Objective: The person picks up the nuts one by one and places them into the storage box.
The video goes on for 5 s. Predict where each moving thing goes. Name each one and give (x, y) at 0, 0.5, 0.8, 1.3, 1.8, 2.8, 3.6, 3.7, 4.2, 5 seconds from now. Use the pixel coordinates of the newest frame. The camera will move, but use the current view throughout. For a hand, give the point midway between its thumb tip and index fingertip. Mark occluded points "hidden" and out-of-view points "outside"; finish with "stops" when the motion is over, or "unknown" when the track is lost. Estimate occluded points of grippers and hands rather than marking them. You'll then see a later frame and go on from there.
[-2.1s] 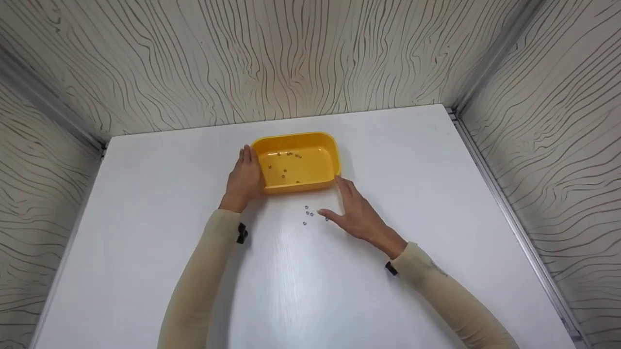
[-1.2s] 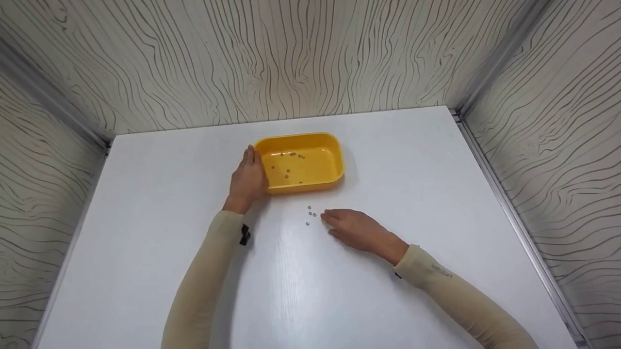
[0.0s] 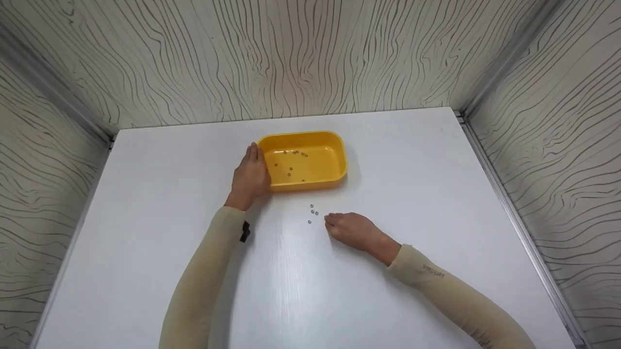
small metal nut: hidden hidden (320, 208) (314, 194) (317, 171) (320, 150) (315, 162) stops
right hand: (339, 231) (337, 229) (334, 224) (325, 204) (326, 181) (329, 155) (331, 158) (329, 159) (320, 175) (324, 224)

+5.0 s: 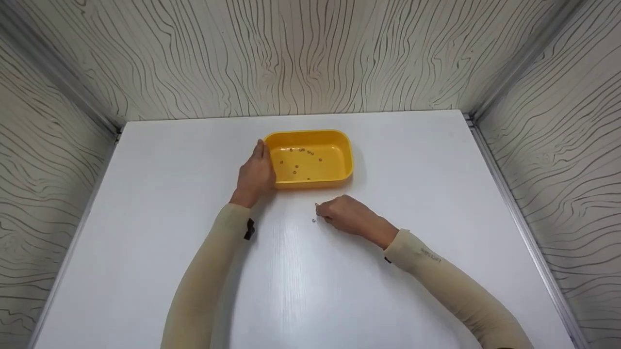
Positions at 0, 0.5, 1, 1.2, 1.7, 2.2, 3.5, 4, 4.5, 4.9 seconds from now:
small metal nut: hidden hidden hidden hidden hidden hidden (321, 167) (327, 160) (332, 153) (332, 152)
right hand: (328, 224) (331, 225) (331, 224) (332, 224) (331, 224) (330, 219) (328, 175) (337, 166) (342, 157) (340, 156)

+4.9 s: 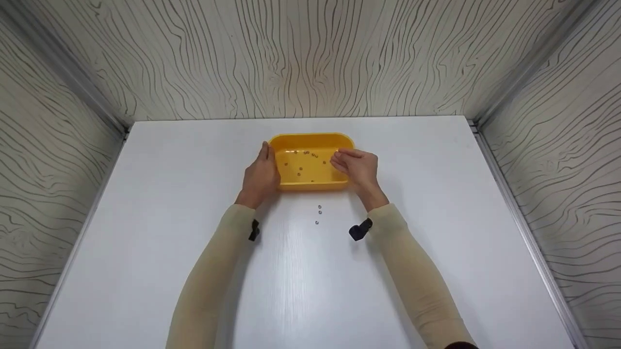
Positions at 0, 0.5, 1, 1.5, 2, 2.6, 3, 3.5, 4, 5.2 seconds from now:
small metal nut: (336, 155) (327, 164) stops
right hand: (344, 160) (341, 162) (331, 184) (321, 216) (320, 235) (322, 237) (324, 237) (324, 240) (326, 240) (326, 232)

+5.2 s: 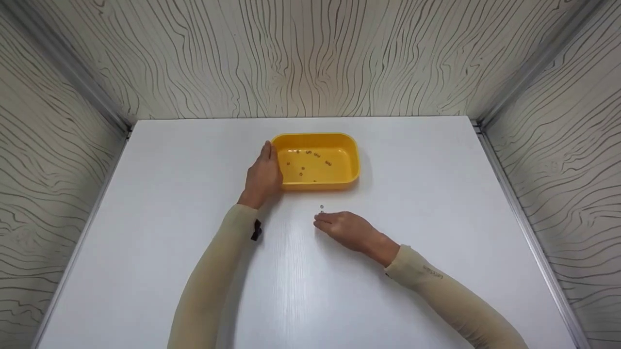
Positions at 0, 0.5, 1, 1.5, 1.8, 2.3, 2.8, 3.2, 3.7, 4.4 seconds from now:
small metal nut: (315, 216) (323, 203) (330, 181) (331, 162) (330, 153) (334, 152) (326, 178) (326, 178) hidden hidden
right hand: (328, 232) (333, 215) (340, 192) (339, 169) (339, 159) (343, 160) (344, 161) (341, 160) (326, 189) (326, 225)

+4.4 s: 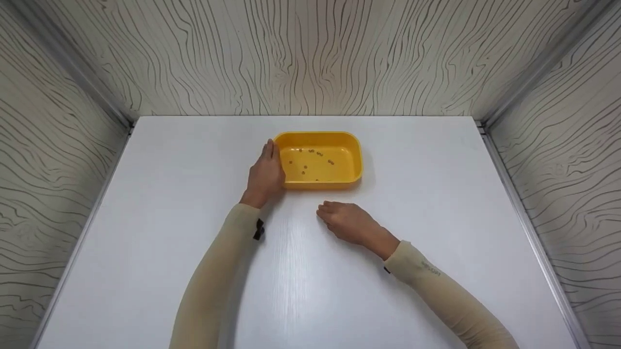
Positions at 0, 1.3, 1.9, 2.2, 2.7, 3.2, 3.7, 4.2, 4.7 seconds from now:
right hand: (329, 224) (333, 228) (333, 229) (332, 229) (334, 228) (335, 230) (334, 232) (335, 235) (329, 238)

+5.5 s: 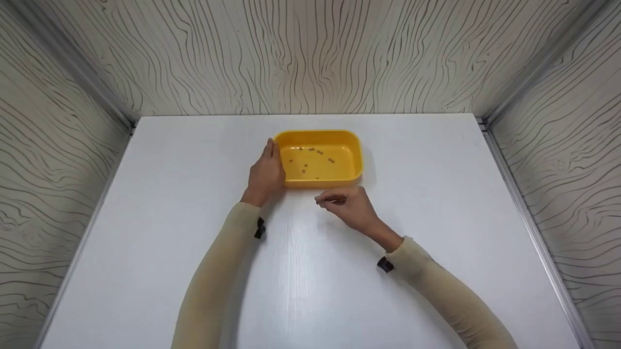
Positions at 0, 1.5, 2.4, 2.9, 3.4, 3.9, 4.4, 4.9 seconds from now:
small metal nut: (316, 202) (338, 151) (341, 146) (332, 171) hidden hidden hidden hidden
right hand: (326, 210) (349, 156) (351, 151) (349, 155) (335, 173) (328, 197) (327, 211) (331, 215)

